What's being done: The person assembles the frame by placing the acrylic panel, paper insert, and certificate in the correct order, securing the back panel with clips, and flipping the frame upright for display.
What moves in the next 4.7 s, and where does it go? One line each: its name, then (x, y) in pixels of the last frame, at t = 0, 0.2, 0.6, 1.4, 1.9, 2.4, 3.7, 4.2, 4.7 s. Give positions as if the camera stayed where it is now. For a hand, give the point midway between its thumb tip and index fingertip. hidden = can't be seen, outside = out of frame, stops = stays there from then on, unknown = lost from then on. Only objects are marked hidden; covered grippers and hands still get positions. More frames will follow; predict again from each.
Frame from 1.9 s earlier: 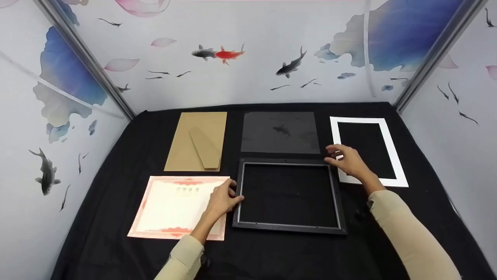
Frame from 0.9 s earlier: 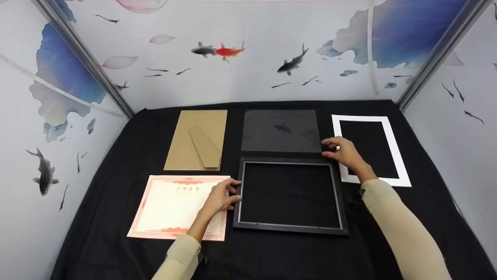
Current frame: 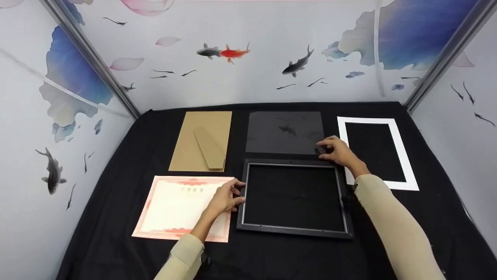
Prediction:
clear acrylic panel: (285, 132) (285, 132) (285, 132) (286, 133) (286, 134) (287, 134) (298, 114) (312, 130) (313, 131)
right hand: (321, 151) (321, 152) (322, 152) (322, 154) (322, 153) (324, 153) (337, 114) (359, 103) (369, 102)

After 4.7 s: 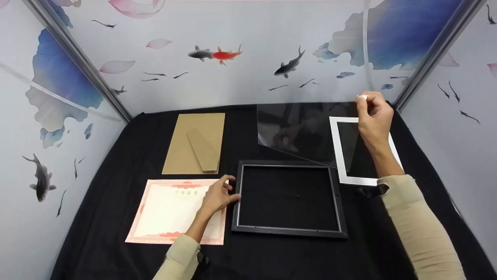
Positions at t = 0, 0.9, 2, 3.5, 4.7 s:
clear acrylic panel: (306, 131) (288, 138) (284, 154) (288, 168) (288, 190)
left hand: (242, 187) (251, 162) (244, 181) (245, 185) (246, 206)
right hand: (360, 102) (344, 107) (342, 135) (338, 187) (339, 210)

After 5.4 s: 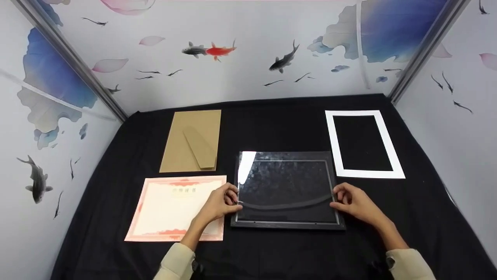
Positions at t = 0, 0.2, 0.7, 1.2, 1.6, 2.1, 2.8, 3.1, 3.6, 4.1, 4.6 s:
left hand: (244, 200) (244, 200) (244, 196) (244, 189) (242, 170) (241, 169) (241, 170) (244, 170) (246, 175) (242, 177) (241, 177)
right hand: (335, 199) (335, 198) (336, 192) (339, 186) (339, 183) (336, 184) (332, 163) (335, 168) (334, 174) (332, 175) (330, 174)

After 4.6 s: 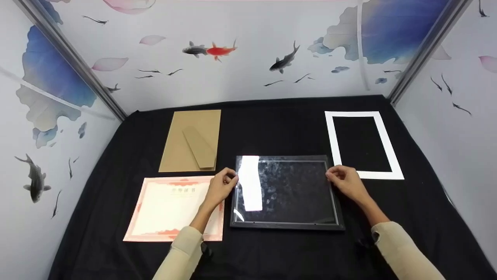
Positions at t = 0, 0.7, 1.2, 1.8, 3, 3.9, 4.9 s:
clear acrylic panel: (283, 188) (283, 189) (283, 190) (284, 192) (285, 192) (281, 181) (278, 167)
black picture frame: (286, 192) (286, 192) (286, 192) (286, 192) (286, 192) (282, 181) (278, 167)
left hand: (241, 178) (242, 179) (243, 180) (242, 180) (241, 180) (237, 170) (236, 158)
right hand: (330, 175) (329, 176) (331, 175) (331, 178) (334, 181) (330, 170) (324, 155)

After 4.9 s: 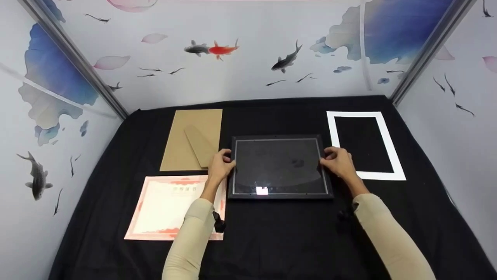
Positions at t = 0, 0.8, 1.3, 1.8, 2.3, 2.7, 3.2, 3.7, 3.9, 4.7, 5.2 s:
left hand: (237, 157) (236, 175) (236, 183) stops
right hand: (325, 155) (344, 162) (365, 173) (366, 175) (366, 176) (366, 177) (366, 177) (365, 176) stops

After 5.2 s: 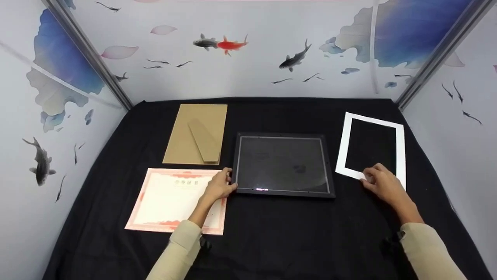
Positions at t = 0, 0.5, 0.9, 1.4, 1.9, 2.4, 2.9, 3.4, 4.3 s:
white paper mat border: (373, 150) (374, 139) (366, 135) (349, 135) (335, 138) (323, 143) (310, 149) (297, 156) (286, 164)
right hand: (365, 178) (366, 171) (359, 168) (345, 171) (335, 175) (326, 180) (317, 186) (306, 193) (296, 200)

